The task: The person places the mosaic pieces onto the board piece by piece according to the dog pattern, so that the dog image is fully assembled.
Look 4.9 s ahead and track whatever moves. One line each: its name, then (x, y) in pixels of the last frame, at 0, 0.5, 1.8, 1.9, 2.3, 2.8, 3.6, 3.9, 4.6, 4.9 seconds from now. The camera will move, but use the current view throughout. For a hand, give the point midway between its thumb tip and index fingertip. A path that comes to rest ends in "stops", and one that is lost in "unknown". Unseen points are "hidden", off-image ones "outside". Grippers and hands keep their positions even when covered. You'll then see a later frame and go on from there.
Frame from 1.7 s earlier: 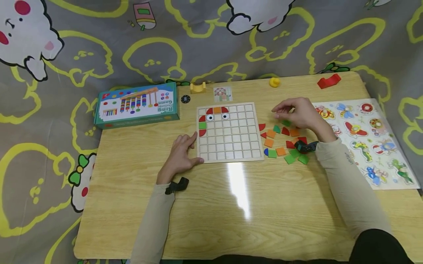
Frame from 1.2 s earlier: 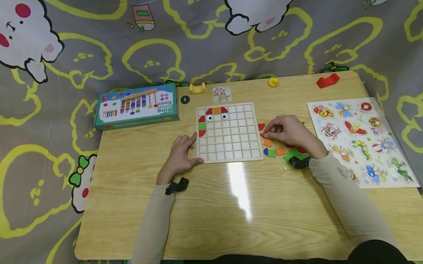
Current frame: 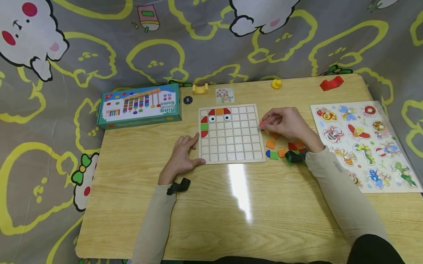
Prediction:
red triangle tile: (262, 123) (229, 112) (219, 119) stops
red quarter-circle tile: (264, 128) (264, 128) (264, 128) (264, 128) (264, 128) (264, 128) (264, 126) (265, 125) (258, 113) (243, 115)
right hand: (269, 125) (237, 114) (226, 119) (229, 118) (265, 110) (293, 122) (269, 127) (272, 126) (263, 113) (248, 117)

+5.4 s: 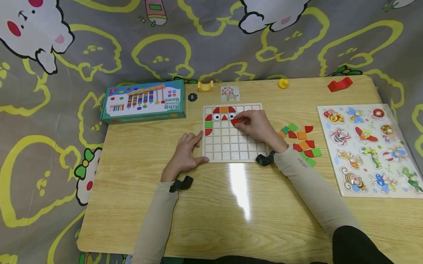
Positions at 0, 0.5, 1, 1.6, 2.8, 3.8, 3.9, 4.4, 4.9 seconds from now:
red quarter-circle tile: (292, 135) (292, 135) (292, 135) (294, 134) (262, 121) (233, 131) stops
right hand: (241, 123) (241, 125) (244, 123) (298, 130) (269, 121) (241, 130) (241, 130) (248, 126) (307, 124)

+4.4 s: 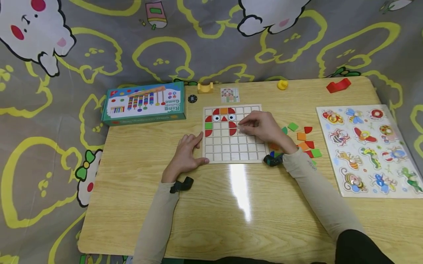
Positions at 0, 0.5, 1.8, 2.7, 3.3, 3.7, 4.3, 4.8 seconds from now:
red quarter-circle tile: (308, 130) hidden (297, 123) (256, 115) (232, 115) (223, 119) (216, 125) (215, 125)
right hand: (247, 127) (306, 125) (301, 124) (264, 113) (239, 114) (228, 119) (221, 126) (223, 125)

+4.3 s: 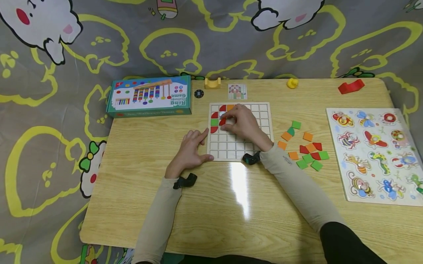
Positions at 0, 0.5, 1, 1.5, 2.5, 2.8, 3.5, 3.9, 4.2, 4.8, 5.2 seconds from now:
red quarter-circle tile: (304, 150) (304, 150) (304, 150) (304, 150) (303, 149) (303, 143) (260, 129) (234, 128) (225, 129) stops
right hand: (227, 123) (230, 122) (230, 123) (238, 119) (306, 148) (306, 142) (265, 128) (240, 129) (230, 131) stops

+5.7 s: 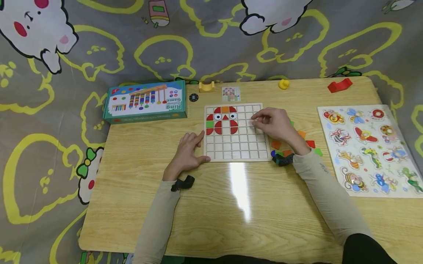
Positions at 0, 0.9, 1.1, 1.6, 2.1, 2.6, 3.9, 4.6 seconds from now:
orange square tile: (280, 135) (280, 135) (280, 135) (282, 136) (274, 125) (234, 126) (227, 131) (227, 131)
right hand: (259, 121) (294, 126) (291, 130) (287, 137) (276, 124) (242, 127) (236, 130) (296, 125)

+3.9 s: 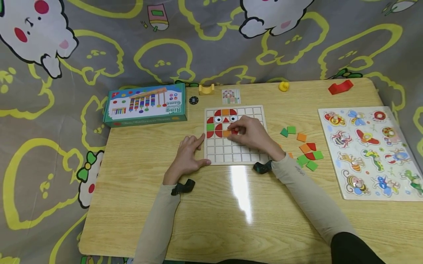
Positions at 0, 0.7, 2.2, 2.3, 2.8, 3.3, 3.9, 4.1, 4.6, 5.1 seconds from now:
green square tile: (291, 130) (292, 129) (232, 137) (230, 140) stops
green square tile: (280, 158) (280, 158) (280, 158) (280, 158) (280, 158) (280, 158) (281, 157) (281, 156) (276, 145) (240, 147)
right hand: (236, 133) (297, 127) (241, 139) (238, 141) (234, 142) (263, 141) (290, 160) (288, 158) (284, 146) (249, 147)

